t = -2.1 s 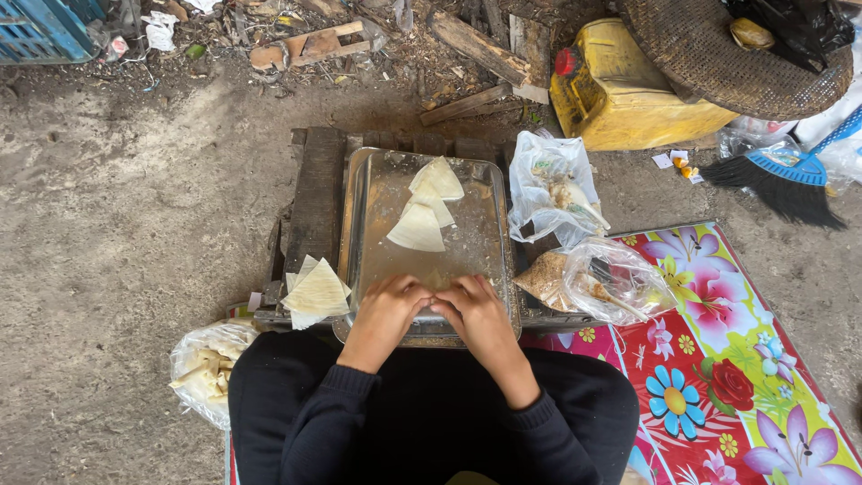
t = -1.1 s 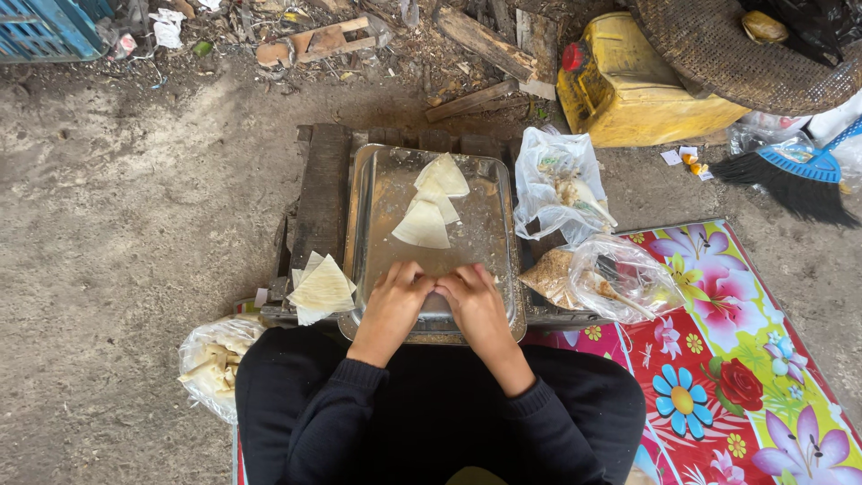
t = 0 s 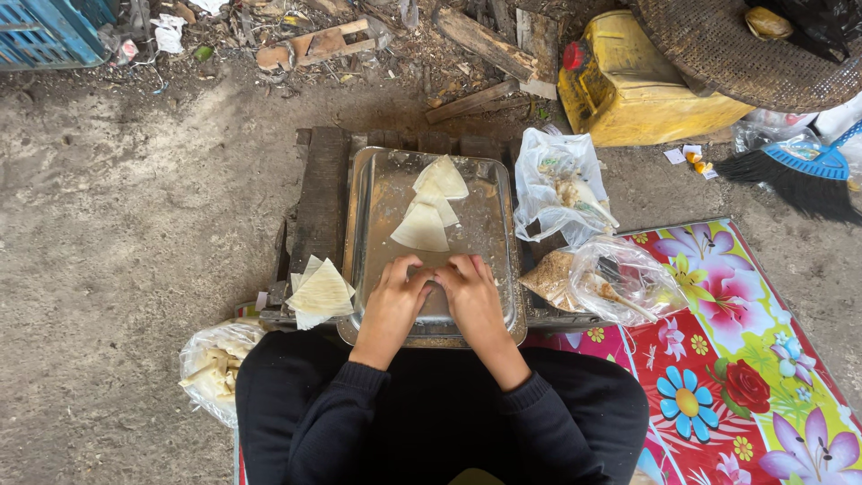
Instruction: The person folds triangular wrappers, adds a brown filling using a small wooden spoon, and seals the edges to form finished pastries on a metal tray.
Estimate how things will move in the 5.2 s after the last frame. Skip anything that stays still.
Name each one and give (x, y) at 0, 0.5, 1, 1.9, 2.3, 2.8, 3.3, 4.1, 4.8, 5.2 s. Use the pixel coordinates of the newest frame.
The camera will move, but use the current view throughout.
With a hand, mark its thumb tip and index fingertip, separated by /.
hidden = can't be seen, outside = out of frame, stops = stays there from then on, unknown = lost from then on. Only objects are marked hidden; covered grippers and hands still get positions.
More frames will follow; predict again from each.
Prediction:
pale triangular pastry wrapper: (431, 278) (431, 272) (369, 274) hidden hidden hidden hidden hidden hidden hidden
pale triangular pastry wrapper: (420, 230) (420, 230) (420, 230) (420, 230) (429, 229) (452, 287) (447, 296) stops
small wooden spoon: (622, 299) (622, 299) (622, 299) (622, 299) (630, 293) (620, 285) (614, 287) (472, 292) (622, 294) (628, 297)
left hand: (428, 292)/(428, 277) (429, 286)/(431, 269) (354, 296)/(348, 283) (406, 274)/(408, 256) (419, 249)/(417, 247) (445, 307)/(439, 301) (426, 324)/(425, 307) (430, 314)/(428, 307) (436, 320)/(443, 302) (435, 320)/(442, 306)
right hand: (440, 282)/(437, 275) (443, 275)/(450, 254) (530, 273)/(537, 243) (622, 307)/(639, 289) (628, 303)/(634, 293) (628, 285)/(623, 280) (643, 292)/(631, 287) (499, 287)/(495, 285) (651, 297)/(648, 294) (504, 330)/(502, 323)

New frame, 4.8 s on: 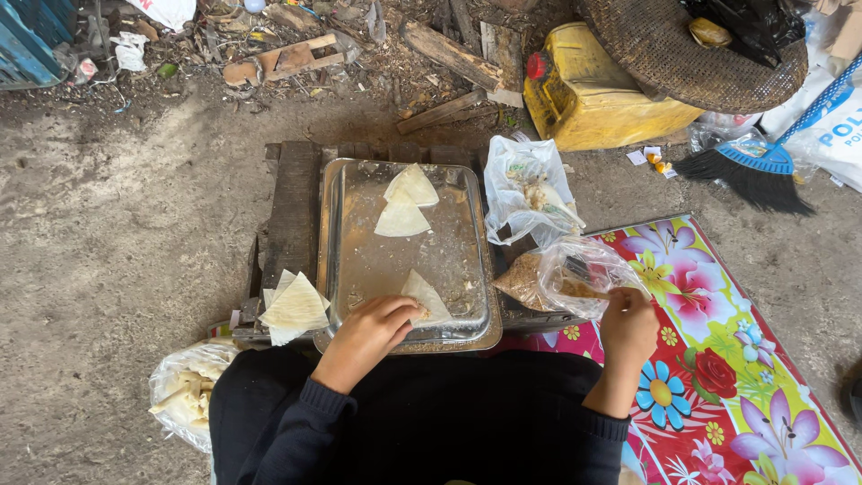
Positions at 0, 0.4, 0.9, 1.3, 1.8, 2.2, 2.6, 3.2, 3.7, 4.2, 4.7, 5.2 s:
pale triangular pastry wrapper: (423, 302) (424, 303) (418, 298) (418, 291) (416, 292) (418, 296) (416, 289) (416, 286) (416, 279) (415, 277) (413, 274) hidden
left hand: (410, 329)/(417, 311) (409, 330)/(415, 315) (413, 328)/(413, 317) (411, 294)/(407, 291) (413, 287)/(410, 285) (414, 298)/(413, 295) (408, 303)/(414, 291) (407, 298)/(413, 286) (413, 295)/(412, 282) (412, 293)/(416, 275) (404, 283)/(405, 268) (217, 375)/(201, 368)
right hand: (617, 294)/(614, 291) (478, 335)/(476, 329) (427, 337)/(429, 307) (425, 291)/(429, 287) (418, 303)/(426, 293) (420, 296)/(426, 288) (421, 296)/(421, 287) (426, 293)/(424, 284) (427, 288)/(425, 278) (424, 285)/(424, 276) (484, 280)/(484, 233) (607, 279)/(614, 250)

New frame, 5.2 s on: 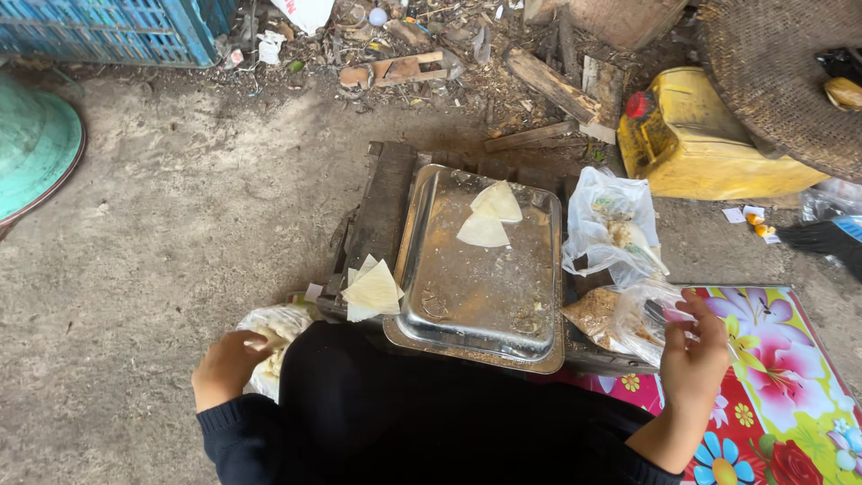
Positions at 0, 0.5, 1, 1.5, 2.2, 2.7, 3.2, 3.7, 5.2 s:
pale triangular pastry wrapper: (482, 230) (482, 230) (483, 233) (477, 233) (485, 309) (474, 305) stops
small wooden spoon: (657, 339) (645, 329) (637, 323) (642, 327) (614, 324) (505, 309) (504, 307) (506, 307) (657, 338)
left hand: (276, 343)/(263, 334) (420, 258)/(423, 245) (457, 239)/(454, 232) (450, 245)/(447, 244) (463, 340)/(464, 325) (451, 327)/(450, 322) (454, 324)/(453, 320) (458, 322)/(456, 316) (464, 331)/(471, 318)
right hand: (673, 325)/(686, 296) (642, 333)/(652, 325) (632, 330)/(633, 324) (659, 335)/(657, 331) (637, 329)/(630, 325) (530, 308)/(528, 306) (529, 309)/(527, 307) (533, 310)/(531, 308) (504, 327)/(503, 315)

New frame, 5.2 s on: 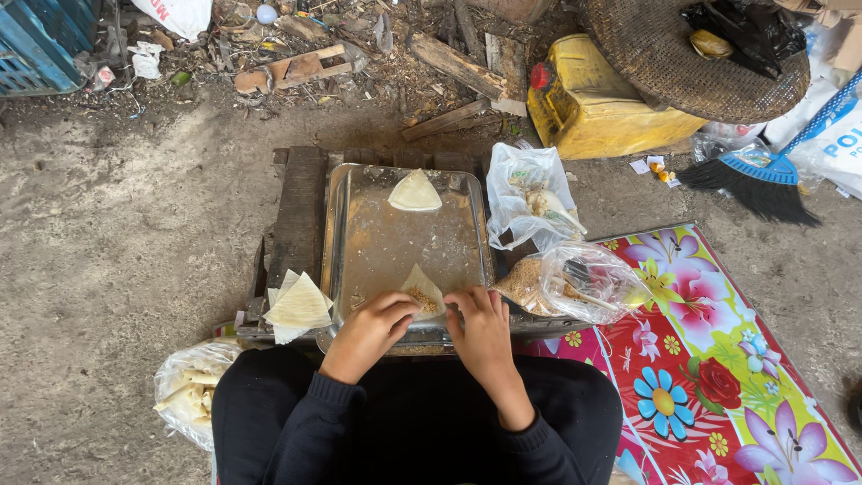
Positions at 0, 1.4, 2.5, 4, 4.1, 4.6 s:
pale triangular pastry wrapper: (420, 295) (423, 291) (420, 290) (418, 280) stops
left hand: (412, 322)/(416, 309) (416, 286)/(415, 282) (416, 295)/(412, 291) (414, 283)/(410, 278) stops
right hand: (451, 312)/(448, 300) (425, 285)/(429, 281) (425, 289)/(428, 287) (426, 282)/(422, 276) stops

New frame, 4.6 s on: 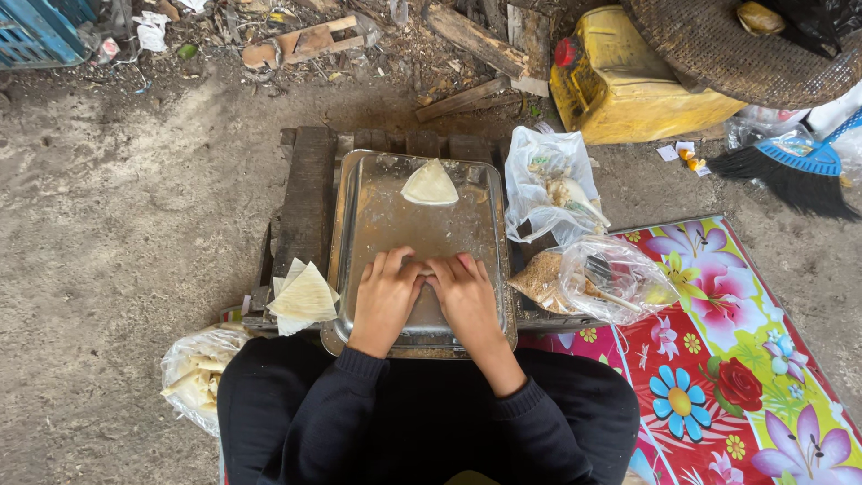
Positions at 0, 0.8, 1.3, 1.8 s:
pale triangular pastry wrapper: (427, 271) (434, 261) (366, 275) hidden
left hand: (419, 281)/(419, 270) (420, 278)/(423, 258) (353, 288)/(348, 279) (207, 339)/(192, 329)
right hand: (432, 277)/(430, 269) (466, 280)/(453, 240) (506, 282)/(508, 233) (544, 274)/(543, 244)

